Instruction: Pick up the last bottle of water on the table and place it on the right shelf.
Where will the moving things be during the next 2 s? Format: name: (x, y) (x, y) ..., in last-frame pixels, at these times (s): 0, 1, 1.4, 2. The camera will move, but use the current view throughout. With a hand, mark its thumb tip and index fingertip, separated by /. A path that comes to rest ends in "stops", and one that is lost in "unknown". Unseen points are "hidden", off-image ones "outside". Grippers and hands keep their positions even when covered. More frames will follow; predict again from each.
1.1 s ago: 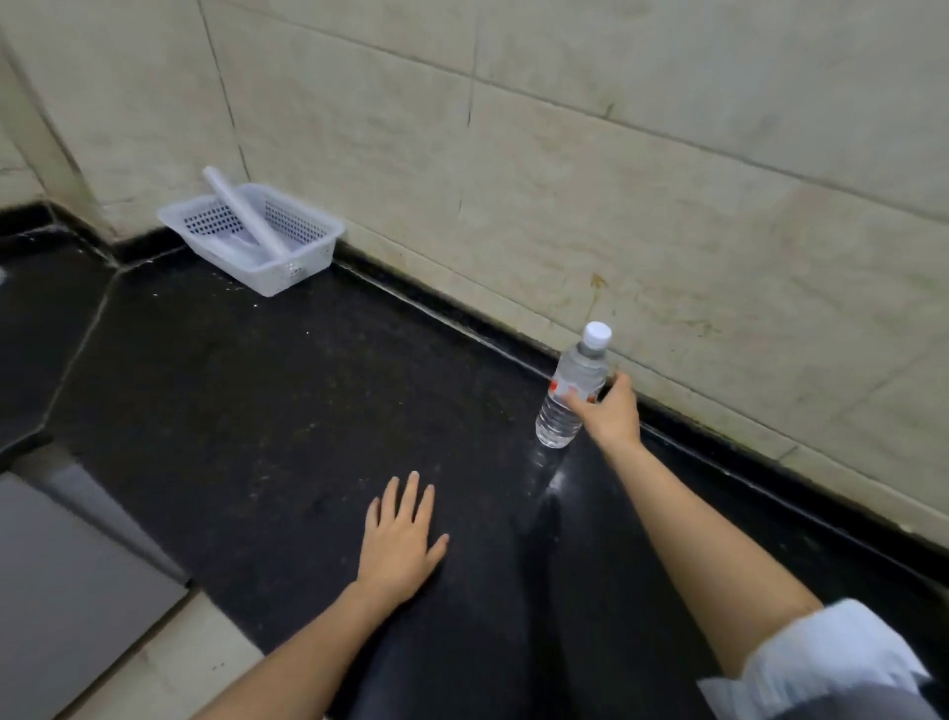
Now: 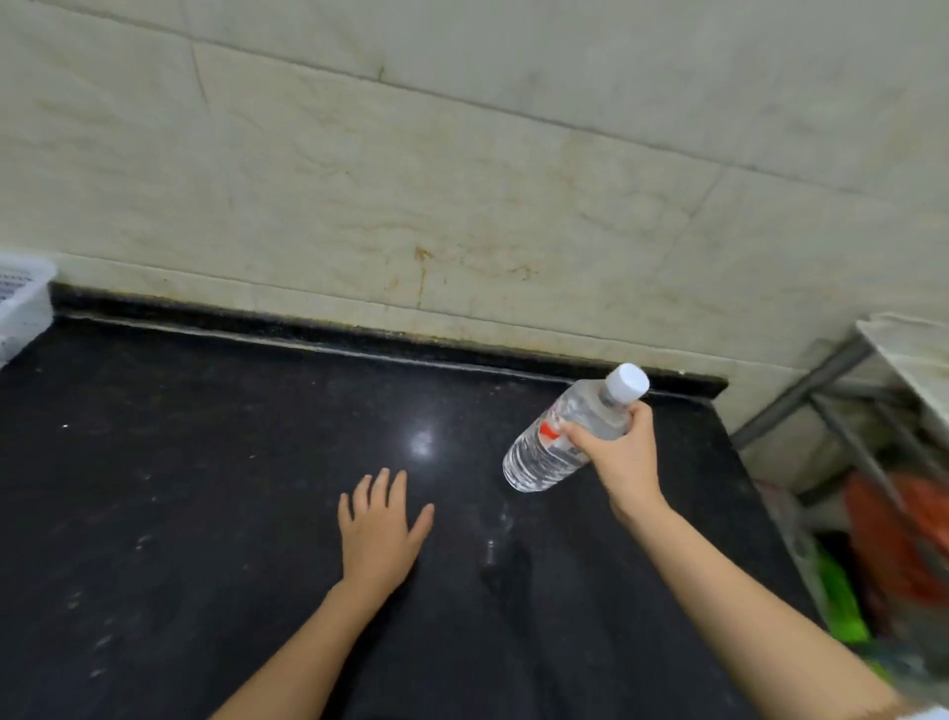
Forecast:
clear water bottle with white cap and red label: (571, 430) outside outside outside
left hand: (428, 504)/(399, 491) outside outside outside
right hand: (562, 426)/(606, 398) outside outside outside

